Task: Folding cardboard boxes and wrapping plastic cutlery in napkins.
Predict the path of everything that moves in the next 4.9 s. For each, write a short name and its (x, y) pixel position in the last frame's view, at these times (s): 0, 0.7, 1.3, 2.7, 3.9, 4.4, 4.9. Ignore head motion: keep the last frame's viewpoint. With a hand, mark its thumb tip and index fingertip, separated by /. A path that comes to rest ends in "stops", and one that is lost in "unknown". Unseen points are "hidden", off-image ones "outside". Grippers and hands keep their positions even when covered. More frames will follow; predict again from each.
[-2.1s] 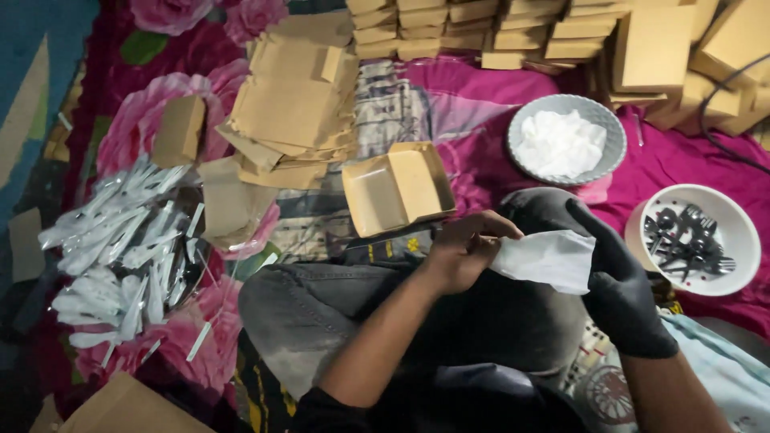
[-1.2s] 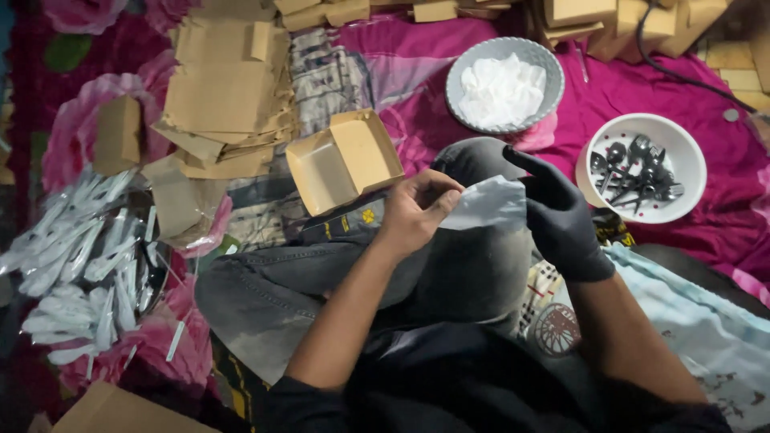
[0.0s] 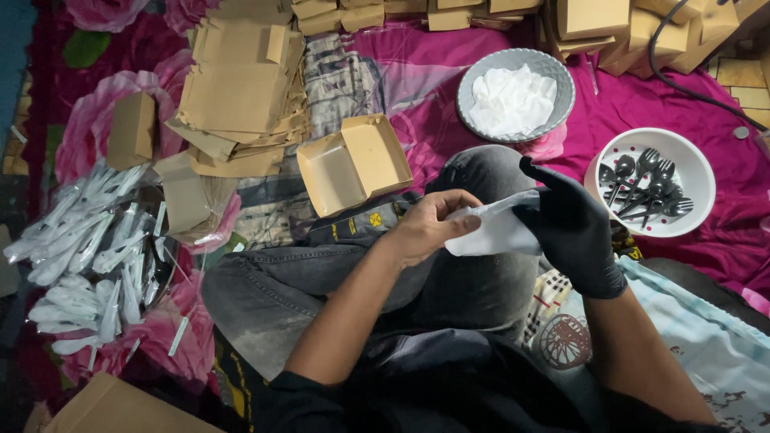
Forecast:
white paper napkin: (496, 227) (502, 206) (507, 207) (495, 200) stops
left hand: (481, 219)/(482, 210) (463, 198)/(466, 180) (462, 197)/(462, 186) (434, 187)/(436, 168) (446, 187)/(444, 176) (448, 186)/(444, 172) (443, 180)/(434, 173)
right hand: (508, 203)/(529, 161) (532, 190)/(549, 152) (551, 186)/(562, 150) (557, 183)/(566, 149) (562, 180)/(583, 153) (555, 182)/(574, 153) (552, 178)/(569, 151)

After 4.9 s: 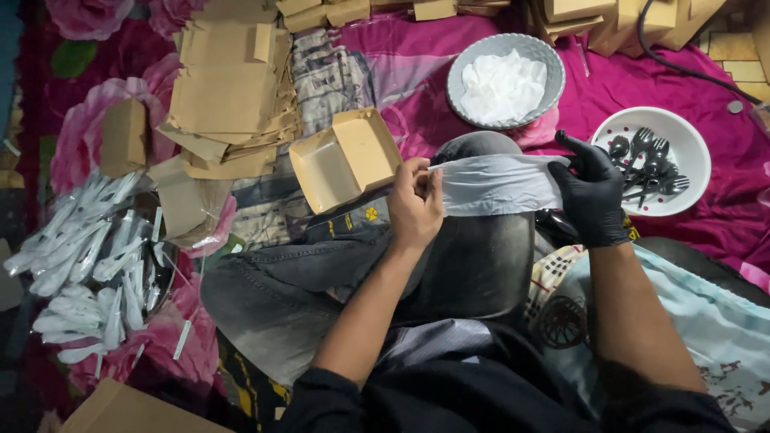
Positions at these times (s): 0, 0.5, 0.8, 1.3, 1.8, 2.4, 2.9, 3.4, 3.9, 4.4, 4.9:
white paper napkin: (496, 185) (493, 186) (488, 185) (497, 185) (499, 186) (491, 179) (491, 189) (490, 190) (457, 183) (505, 184) (495, 187)
left hand: (437, 168)/(428, 161) (443, 168)/(437, 161) (443, 169)/(438, 164) (456, 178)/(486, 174) (485, 192)/(514, 182) (490, 212)/(501, 201) (474, 204)/(491, 187) (445, 215)/(475, 193) (531, 214)/(546, 160) (509, 200)/(489, 147) (486, 220)/(455, 161)
right hand: (548, 161)/(564, 132) (538, 162)/(551, 136) (529, 161)/(538, 139) (527, 165)/(535, 146) (562, 158)/(572, 138) (510, 195)/(513, 143) (517, 190)/(521, 144) (537, 172)/(524, 139) (531, 176)/(521, 143) (529, 170)/(521, 141) (533, 165)/(514, 152)

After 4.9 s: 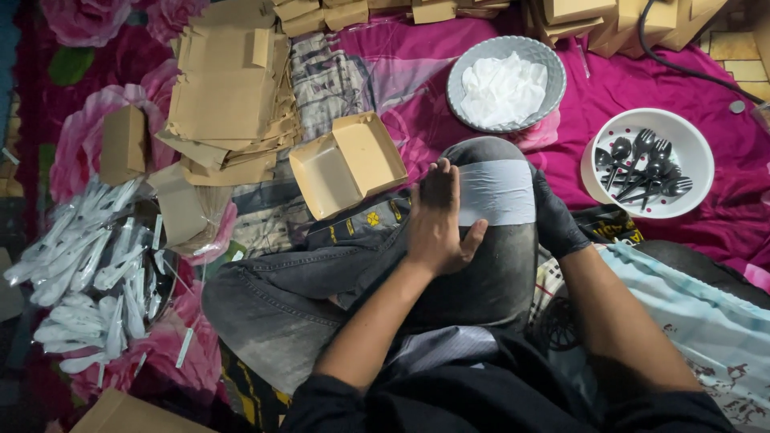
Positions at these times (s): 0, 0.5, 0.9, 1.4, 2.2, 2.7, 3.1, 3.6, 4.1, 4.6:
left hand: (486, 227)/(454, 168) (485, 231)/(452, 171) (484, 231)/(452, 170) (483, 230)/(453, 170) (485, 230)/(452, 170) (487, 232)/(454, 171) (486, 230)/(455, 170) (486, 231)/(453, 171) (481, 235)/(442, 174) (481, 236)/(438, 174)
right hand: (532, 170)/(513, 156) (528, 170)/(505, 165) (523, 174)/(506, 166) (547, 234)/(536, 219) (520, 180)/(516, 160) (520, 194)/(527, 152) (489, 204)/(493, 152) (524, 176)/(525, 139) (535, 168)/(522, 146) (536, 170)/(518, 156)

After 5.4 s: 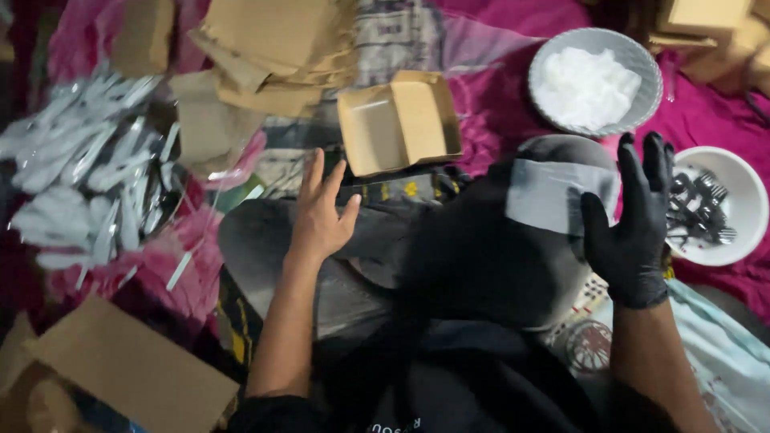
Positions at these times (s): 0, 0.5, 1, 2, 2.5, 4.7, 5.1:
black plastic spork: hidden hidden hidden hidden hidden (76, 121) (515, 158)
left hand: (358, 196)/(344, 161) (256, 232)/(243, 206) (161, 214)/(153, 206) (279, 212)/(274, 197) (315, 214)/(307, 204) (91, 158)/(68, 150) (449, 176)/(468, 172)
right hand: (591, 193)/(628, 144) (562, 197)/(593, 152) (630, 190)/(639, 192) (662, 215)/(658, 195) (720, 208)/(717, 207) (615, 135)/(600, 120) (693, 215)/(662, 164)

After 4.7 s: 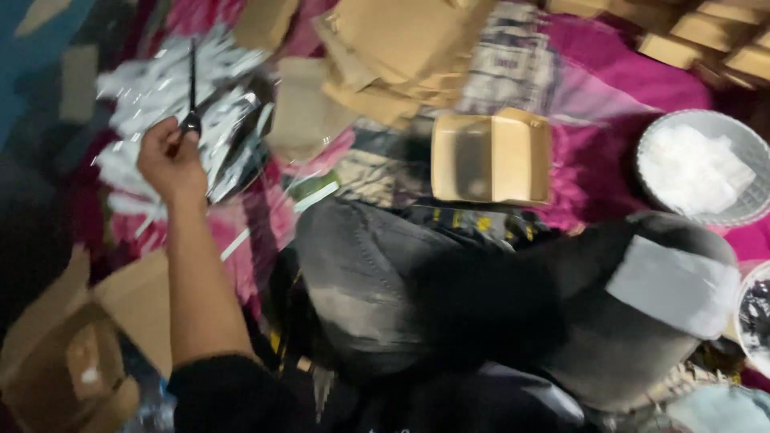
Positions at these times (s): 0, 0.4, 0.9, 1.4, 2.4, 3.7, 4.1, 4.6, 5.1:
white paper napkin: (674, 286) (674, 286) (674, 286) (674, 286) (674, 286) (688, 293) (683, 290) (680, 291) (675, 291)
black plastic spork: (192, 96) (676, 272) (767, 331) (761, 359) outside outside (757, 293) (750, 289) (738, 282)
left hand: (195, 134)/(178, 122) (594, 269)/(619, 272) (687, 316)/(725, 313) (707, 318)/(718, 312) (660, 268)/(671, 250) (659, 287)/(700, 292) (663, 335)/(694, 317) (667, 331)/(689, 326) (650, 322)/(679, 323)
right hand: outside/(753, 243) outside outside (756, 362)/outside outside (735, 301)/(736, 282) (698, 309)/(705, 285) (693, 312)/(711, 285) (687, 297)/(729, 271)

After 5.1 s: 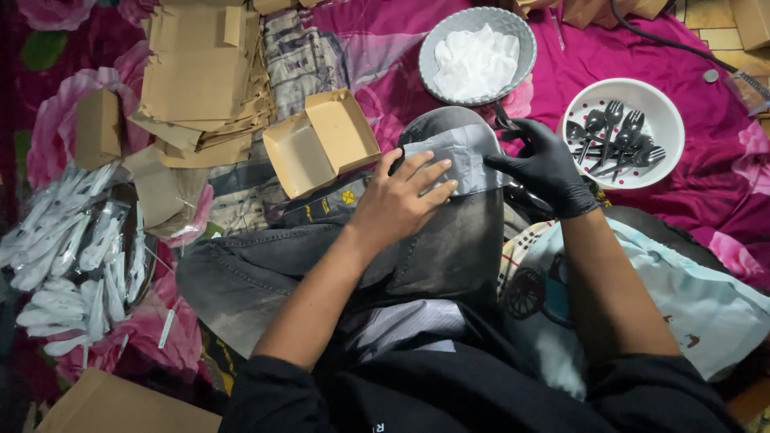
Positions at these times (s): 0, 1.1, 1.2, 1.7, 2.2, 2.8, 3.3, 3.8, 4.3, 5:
black plastic spork: (507, 125) (497, 135) (485, 139) (477, 154) (479, 155) stops
left hand: (442, 195)/(456, 183) (481, 217)/(484, 169) (481, 217)/(485, 169) (457, 221)/(456, 178) (405, 163)/(397, 154) (420, 146)/(405, 156) (361, 176)/(364, 171) (406, 155)/(394, 151) (428, 167)/(404, 163) (424, 162)/(414, 169)
right hand: (481, 159)/(500, 121) (500, 143)/(501, 131) (490, 149)/(491, 139) (479, 157)/(483, 150) (496, 160)/(495, 159) (496, 160)/(496, 162) stops

